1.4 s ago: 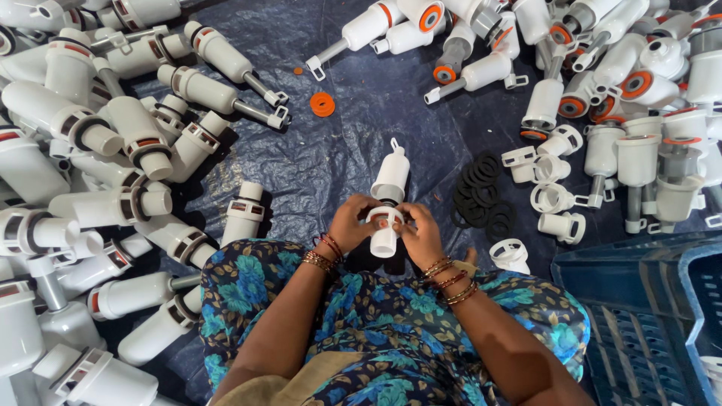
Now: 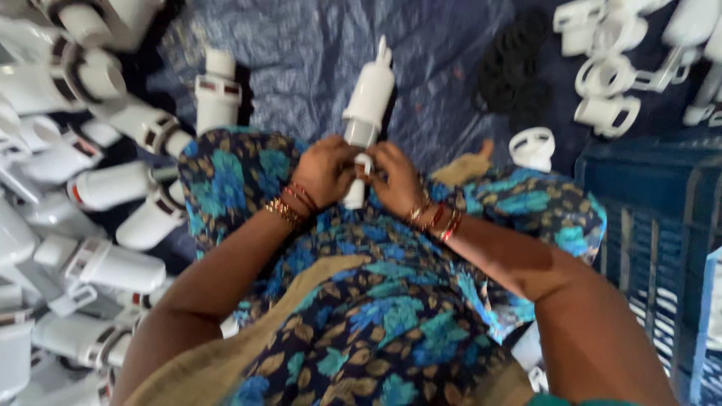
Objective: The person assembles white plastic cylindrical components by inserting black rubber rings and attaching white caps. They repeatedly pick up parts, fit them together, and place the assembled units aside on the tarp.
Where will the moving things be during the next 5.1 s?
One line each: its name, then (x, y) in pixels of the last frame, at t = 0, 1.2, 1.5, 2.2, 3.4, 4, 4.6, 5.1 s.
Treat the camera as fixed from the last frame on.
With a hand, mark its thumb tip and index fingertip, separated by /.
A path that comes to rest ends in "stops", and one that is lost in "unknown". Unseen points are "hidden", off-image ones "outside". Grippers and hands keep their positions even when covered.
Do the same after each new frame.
white cylindrical valve body with grey inner tube: (370, 99) (370, 106) (375, 102) (373, 108) (383, 132) (371, 112) (346, 67) (378, 87)
white slotted cap: (358, 183) (358, 190) (359, 184) (359, 192) (426, 103) (435, 105) (398, 129) (393, 150)
left hand: (357, 181)/(358, 167) (354, 187)/(359, 163) (354, 178)/(360, 153) (352, 182)/(361, 158) (367, 187)/(367, 173) (370, 172)/(374, 163) (351, 116)/(349, 102) (378, 146)/(378, 120)
right hand: (358, 178)/(364, 158) (365, 189)/(366, 165) (366, 186)/(371, 163) (364, 190)/(369, 166) (444, 107)/(444, 96) (455, 102)/(446, 96) (423, 122)/(410, 107) (412, 138)/(406, 113)

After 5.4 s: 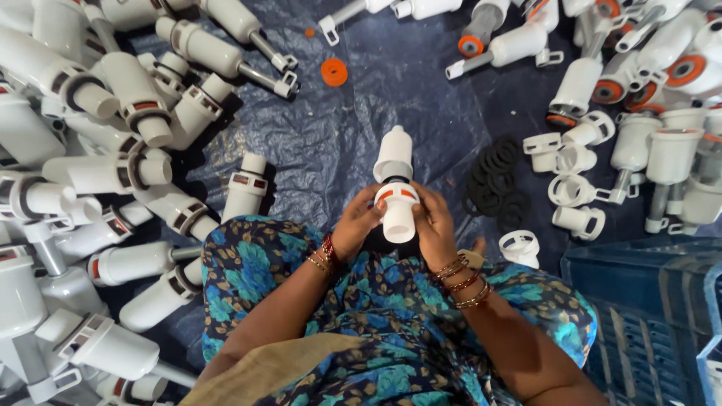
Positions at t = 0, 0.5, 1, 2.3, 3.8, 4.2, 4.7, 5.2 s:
white cylindrical valve body with grey inner tube: (395, 155) (400, 164) (399, 161) (403, 164) (399, 160) (398, 160) (394, 171) (400, 159)
white slotted cap: (397, 213) (399, 220) (391, 219) (396, 227) (391, 224) (388, 225) (386, 245) (386, 218)
left hand: (383, 201)/(390, 187) (391, 213)/(390, 192) (385, 206)/(384, 193) (391, 217)/(394, 200) (389, 214)/(385, 194) (385, 215)/(386, 196) (384, 231)/(387, 220) (379, 206)/(378, 194)
right hand: (415, 203)/(412, 183) (412, 208)/(410, 190) (402, 210)/(408, 190) (394, 214)/(403, 204) (398, 214)/(402, 200) (391, 217)/(396, 197) (386, 235)/(394, 220) (398, 211)/(401, 198)

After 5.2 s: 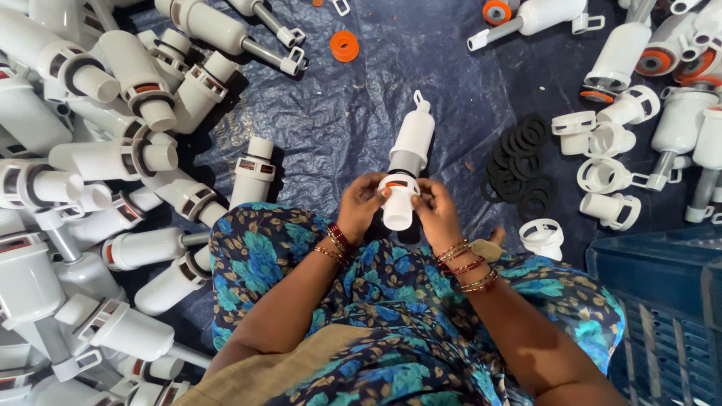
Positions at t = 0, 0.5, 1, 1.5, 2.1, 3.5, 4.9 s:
white cylindrical valve body with grey inner tube: (413, 140) (406, 136) (403, 143) (403, 137) (408, 143) (386, 178) (383, 186)
white slotted cap: (398, 202) (399, 199) (398, 212) (397, 208) (397, 223) (367, 252) (368, 257)
left hand: (390, 190)/(389, 177) (389, 189)/(388, 175) (392, 201)/(391, 184) (392, 200)/(392, 181) (392, 209)/(401, 194) (368, 243)/(370, 224) (369, 248)/(372, 233)
right hand: (410, 195)/(414, 181) (411, 194)/(417, 180) (406, 201)/(409, 185) (401, 204)/(410, 183) (398, 217)/(408, 200) (368, 248)/(378, 232) (372, 255)/(380, 241)

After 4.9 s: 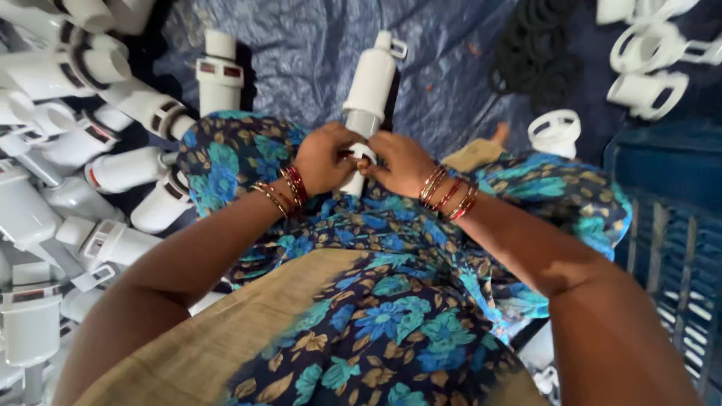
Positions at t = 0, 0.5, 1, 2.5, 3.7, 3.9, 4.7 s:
white cylindrical valve body with grey inner tube: (370, 86) (370, 87) (372, 86) (371, 101) (378, 68) (381, 65) (381, 72)
white slotted cap: (357, 170) (354, 168) (363, 170) (370, 219) (382, 167) stops
left hand: (357, 160)/(360, 143) (355, 156)/(355, 137) (353, 159)/(361, 139) (358, 216)/(350, 184) (377, 157)/(383, 126) (378, 158)/(378, 131) (372, 159)/(378, 132)
right hand: (361, 168)/(370, 151) (357, 160)/(370, 149) (361, 168)/(370, 140) (389, 222)/(399, 194) (390, 162)/(392, 135) stops

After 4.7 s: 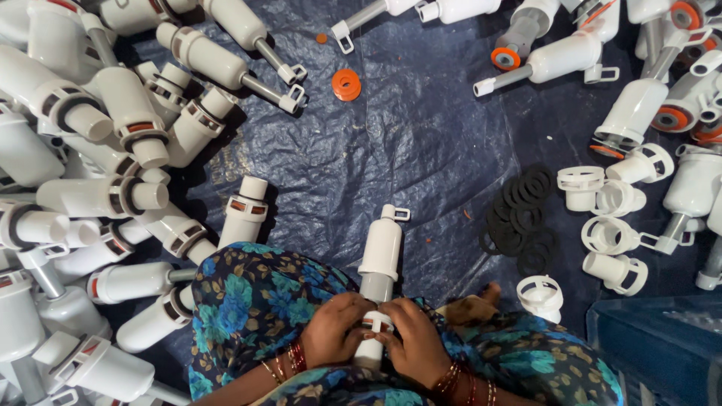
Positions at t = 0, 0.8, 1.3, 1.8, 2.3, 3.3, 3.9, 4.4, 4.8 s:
white cylindrical valve body with grey inner tube: (381, 250) (388, 259) (386, 261) (359, 285) (408, 304) (385, 287) stops
white slotted cap: (372, 337) (374, 346) (370, 333) (366, 346) (337, 279) (340, 258) stops
left hand: (364, 332)/(373, 307) (365, 337)/(377, 314) (377, 363)/(364, 301) (375, 386)/(363, 313) (292, 264)/(349, 263) (341, 250)/(354, 246) stops
right hand: (381, 333)/(382, 307) (383, 337)/(385, 314) (382, 336)/(389, 308) (379, 339)/(382, 312) (410, 321)/(430, 278) (372, 312)/(388, 272) (378, 309)/(396, 267) stops

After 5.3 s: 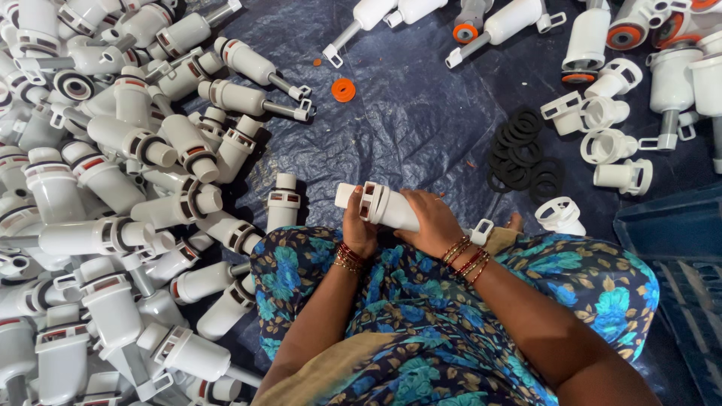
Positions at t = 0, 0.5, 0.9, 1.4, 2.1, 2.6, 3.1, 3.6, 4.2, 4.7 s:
white cylindrical valve body with grey inner tube: (398, 211) (398, 213) (399, 213) (399, 213) (401, 214) (403, 217) (405, 216) (405, 204) (410, 201) (388, 201)
white slotted cap: (359, 200) (359, 200) (359, 201) (360, 201) (363, 203) (368, 201) (368, 203) (333, 196) (342, 169) (308, 177)
left hand: (357, 189)/(371, 188) (357, 190)/(372, 190) (357, 192)/(371, 191) (358, 192)/(372, 192) (363, 197)/(374, 187) (372, 195)/(381, 183) (376, 198)/(384, 183) (327, 192)/(343, 172) (355, 196)/(361, 178) (372, 195)/(373, 182)
right hand: (397, 234)/(403, 189) (396, 236)/(403, 191) (396, 237)/(403, 192) (396, 238)/(403, 193) (394, 236)/(400, 189) (396, 229)/(401, 189) (398, 229)/(402, 189) (408, 223)/(406, 182) (404, 220)/(413, 180) (400, 232)/(406, 188)

